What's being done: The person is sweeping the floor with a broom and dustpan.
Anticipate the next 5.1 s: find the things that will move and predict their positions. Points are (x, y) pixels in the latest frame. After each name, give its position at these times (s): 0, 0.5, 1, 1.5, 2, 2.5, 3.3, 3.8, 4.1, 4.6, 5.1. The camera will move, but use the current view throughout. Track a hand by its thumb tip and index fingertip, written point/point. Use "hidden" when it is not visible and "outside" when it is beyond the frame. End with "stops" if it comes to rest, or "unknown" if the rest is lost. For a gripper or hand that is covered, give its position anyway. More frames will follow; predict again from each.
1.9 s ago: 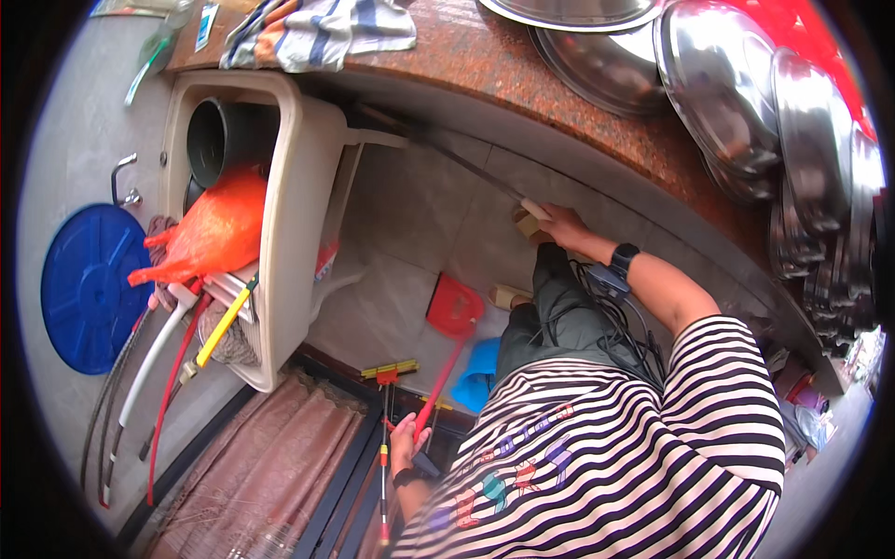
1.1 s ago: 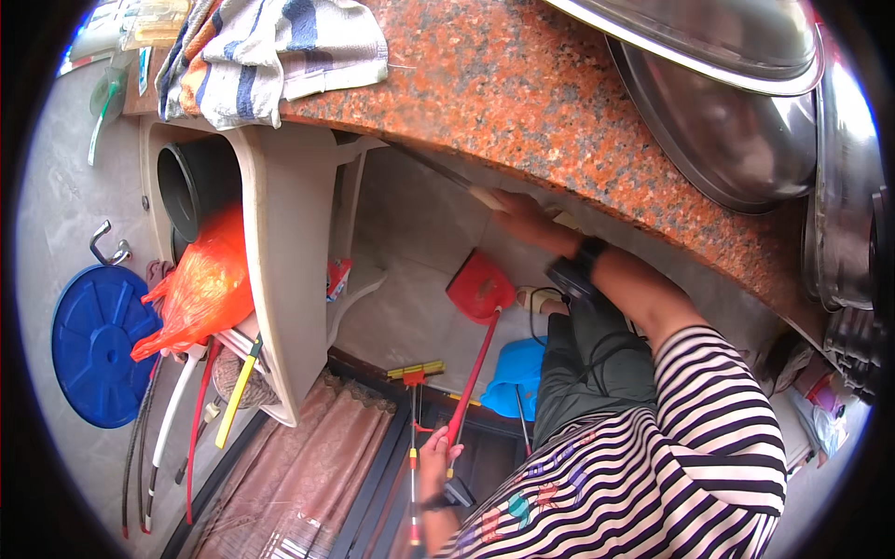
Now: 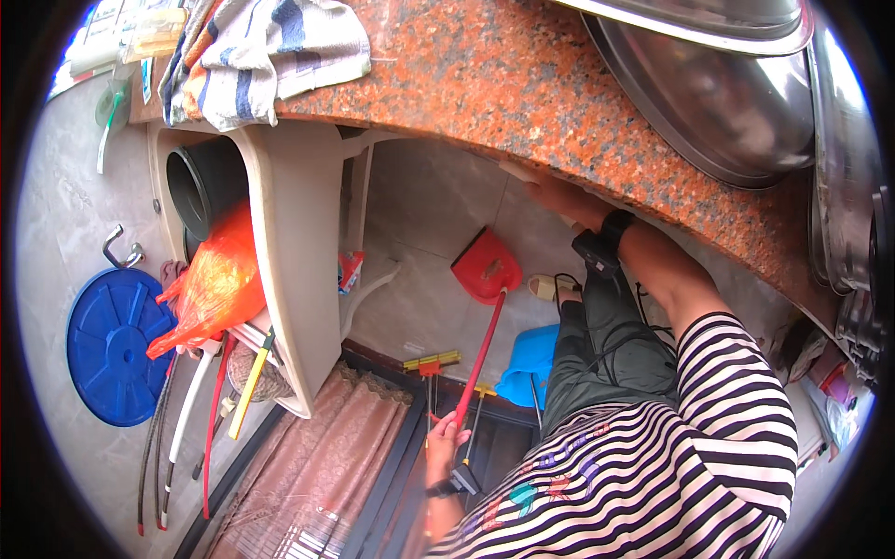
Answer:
broom with beige head and metal handle: (509, 168) (482, 142) (458, 121) (451, 127) (504, 145) (456, 140) (491, 151) (538, 167) (519, 173) (543, 163) (621, 220)
left hand: (452, 423)/(454, 413) (460, 422)/(463, 414) (464, 427)/(465, 418) (466, 425)/(468, 417) (465, 428)/(467, 418) (467, 428)/(467, 418) (471, 427)/(472, 418) (468, 423)/(466, 411) (471, 423)/(468, 412) (469, 421)/(467, 411) (465, 416)/(463, 404)
right hand: (528, 189)/(526, 173) (519, 166)/(514, 146) (519, 144)/(502, 126) (520, 154)/(508, 133) (620, 210)/(610, 185) (526, 174)/(520, 154) (528, 172)/(523, 150) (653, 258)/(656, 243) (535, 189)/(534, 175) (658, 244)/(662, 228) (727, 321)/(732, 298)

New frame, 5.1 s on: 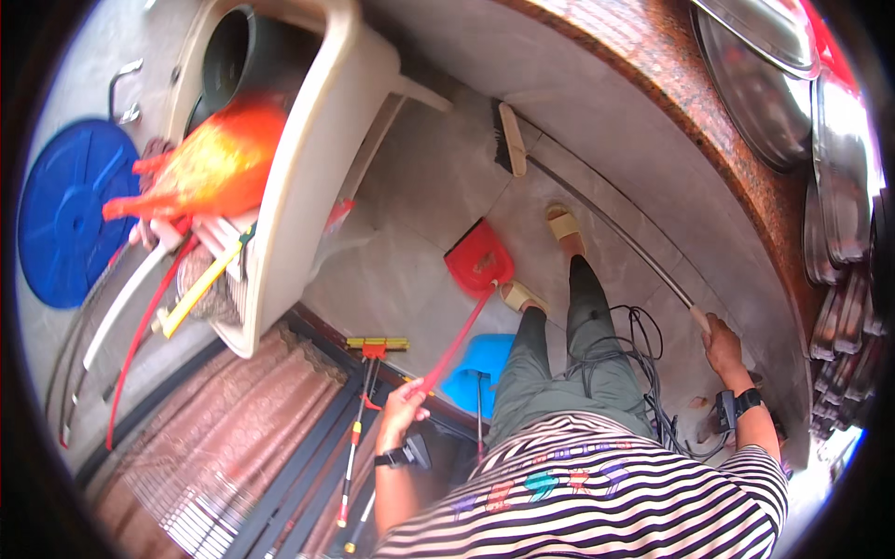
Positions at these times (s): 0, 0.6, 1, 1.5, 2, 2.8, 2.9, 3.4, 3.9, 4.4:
red long-handled dustpan: (482, 266) (431, 314) (403, 351) (395, 374) (409, 387) (409, 413) (403, 418) (386, 423) (389, 414) (394, 397)
broom with beige head and metal handle: (618, 231) (460, 204) (463, 234) (528, 288) (463, 252) (431, 292) (426, 309) (387, 382) (393, 319) (409, 347)
left hand: (424, 393)/(422, 381) (423, 418)/(424, 407) (417, 429)/(419, 419) (414, 434)/(417, 424) (428, 439)/(427, 430) (433, 457)/(427, 450) (430, 458)/(424, 451) (412, 462)/(410, 456) (409, 448)/(407, 442) (417, 441)/(410, 434)
right hand: (701, 340)/(708, 320) (548, 258)/(549, 240) (561, 291)/(560, 274) (639, 353)/(637, 339) (578, 287)/(579, 268) (481, 291)/(484, 284) (478, 308)/(481, 301) (410, 381)/(416, 380) (423, 315)/(427, 314) (440, 349)/(444, 332)

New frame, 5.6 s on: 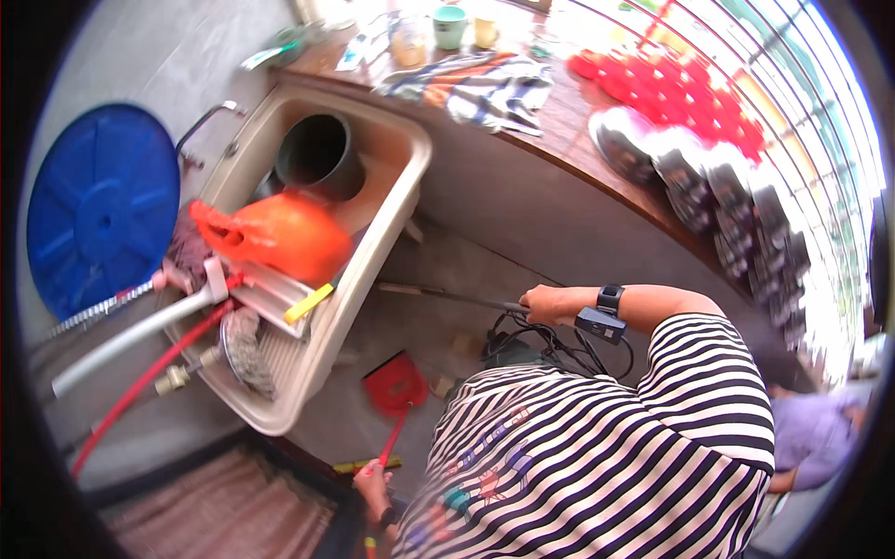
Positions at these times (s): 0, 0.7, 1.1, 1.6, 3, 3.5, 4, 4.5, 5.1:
red long-handled dustpan: (399, 389) (409, 401) (406, 399) (420, 391) (443, 365) (419, 378) (419, 381) (425, 415) (407, 495)
broom with beige head and metal handle: (468, 298) (507, 333) (508, 335) (465, 304) (520, 364) (452, 302) (517, 303) (477, 300) (438, 373)
left hand: (378, 465)/(377, 461) (369, 439)/(371, 437) (376, 464)/(374, 455) (365, 452)/(365, 455) (366, 420)/(364, 423) (387, 473)/(382, 465) (451, 490)/(440, 487) (483, 499)/(470, 497) (468, 534)/(462, 529)
right hand: (534, 317)/(529, 312) (565, 366)/(562, 360) (561, 360)/(559, 354) (500, 332)/(498, 331) (553, 402)/(549, 397) (502, 328)/(500, 324) (594, 321)/(584, 307) (542, 287)/(533, 282) (479, 350)/(481, 349)

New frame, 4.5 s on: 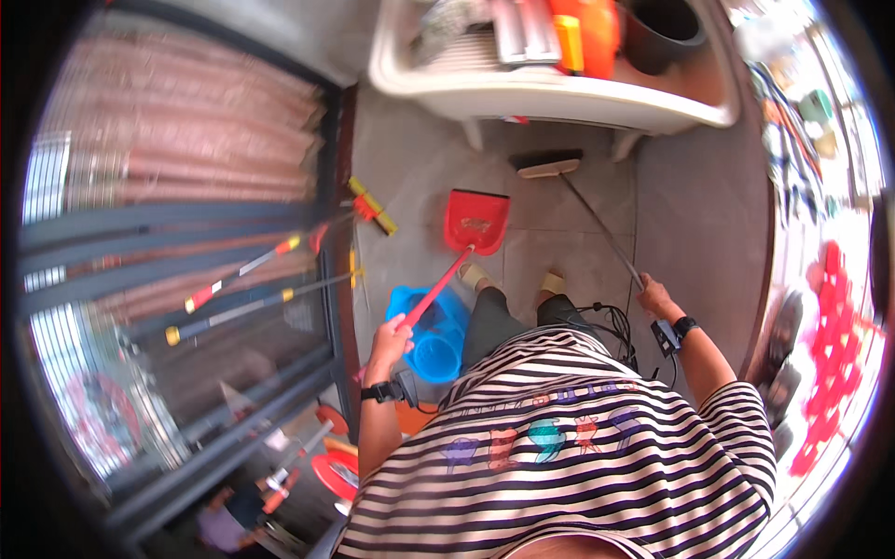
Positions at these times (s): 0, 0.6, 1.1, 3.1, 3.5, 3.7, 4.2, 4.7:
red long-handled dustpan: (474, 228) (375, 250) (358, 241) (289, 156) (285, 153) (292, 152) (298, 143) (302, 138)
broom with beige head and metal handle: (606, 232) (530, 220) (426, 192) (364, 115) (367, 103) (326, 105) (343, 88) (345, 78)
left hand: (406, 327)/(401, 314) (357, 330)/(358, 321) (341, 329)/(344, 322) (261, 218)/(267, 215) (255, 214)/(262, 212) (258, 216)/(265, 213) (259, 210)/(266, 209) (261, 197)/(267, 198)
right hand: (643, 292)/(643, 281) (578, 249)/(578, 251) (461, 205)/(463, 209) (379, 125)/(378, 129) (381, 113)/(377, 123) (336, 110)/(337, 115) (360, 91)/(361, 95) (350, 92)/(354, 92)

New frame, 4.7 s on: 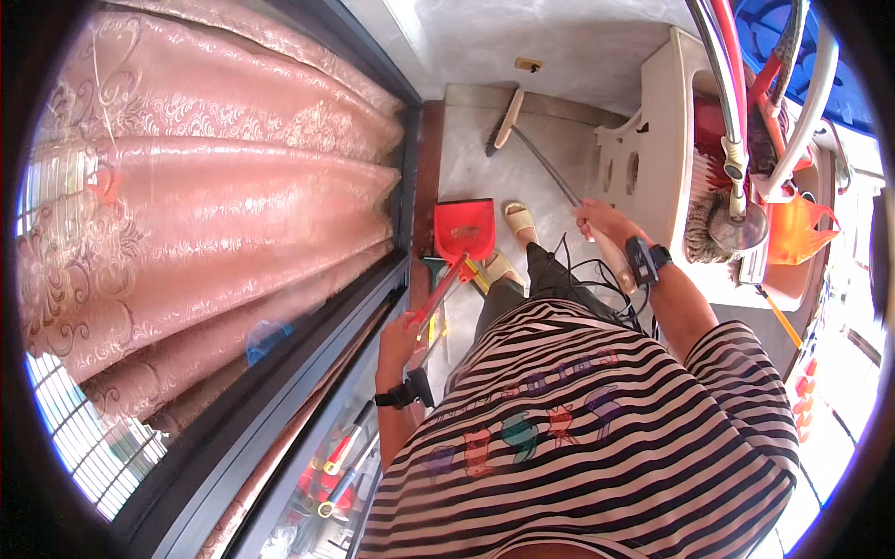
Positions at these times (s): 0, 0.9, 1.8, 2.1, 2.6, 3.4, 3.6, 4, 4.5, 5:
red long-handled dustpan: (464, 235) (462, 230) (458, 221) (452, 224) (455, 217) (447, 248) (440, 251) (438, 258) (448, 254) (452, 249)
broom with beige head and metal handle: (561, 183) (607, 184) (588, 212) (607, 216) (508, 168) (486, 161) (482, 192) (510, 216) (611, 217) (559, 205)
left hand: (415, 324)/(414, 317) (414, 311)/(417, 306) (417, 283)/(415, 276) (421, 277)/(416, 273) (411, 319)/(406, 311) (405, 355)/(399, 347) (405, 363)/(400, 355) (401, 364)/(397, 357) (403, 336)/(397, 330) (397, 323)/(393, 318)
right hand: (573, 213)/(579, 215) (621, 203)/(627, 213) (607, 242)/(606, 245) (620, 253)/(623, 255) (526, 194)/(527, 199) (506, 185)/(511, 197) (504, 219)/(512, 227) (540, 241)/(543, 243) (622, 241)/(625, 245) (584, 236)/(586, 239)

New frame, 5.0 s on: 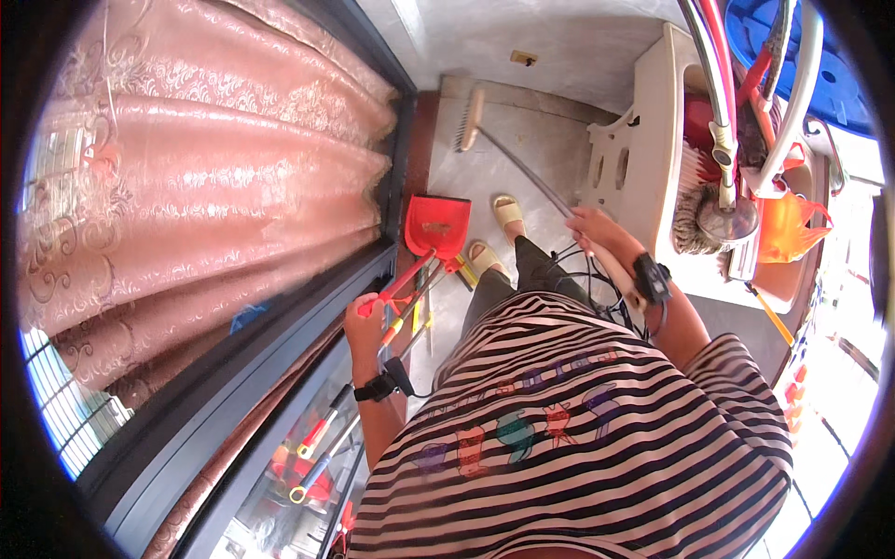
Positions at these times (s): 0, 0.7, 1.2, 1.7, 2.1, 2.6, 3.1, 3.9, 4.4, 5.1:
red long-handled dustpan: (436, 231) (440, 241) (441, 246) (446, 254) (475, 282) (521, 324) (535, 345) (567, 357) (622, 384) (618, 417)
broom with beige head and metal handle: (545, 190) (607, 210) (529, 243) (612, 277) (577, 296) (633, 309) (616, 334) (660, 332) (704, 292) (665, 378)
left hand: (376, 303)/(373, 298) (383, 307)/(382, 296) (386, 306)/(383, 293) (390, 312)/(385, 300) (393, 349)/(392, 341) (435, 415)/(433, 408) (456, 409)/(455, 402) (492, 418)/(492, 412) (567, 453)/(567, 447) (572, 457)/(572, 454)
right hand: (570, 222)/(572, 225) (602, 232)/(602, 234) (555, 275)/(551, 273) (617, 309)/(616, 299) (602, 329)/(597, 318) (645, 341)/(643, 330) (636, 360)/(631, 353) (675, 368)/(675, 363) (712, 328)/(713, 322) (687, 414)/(685, 400)

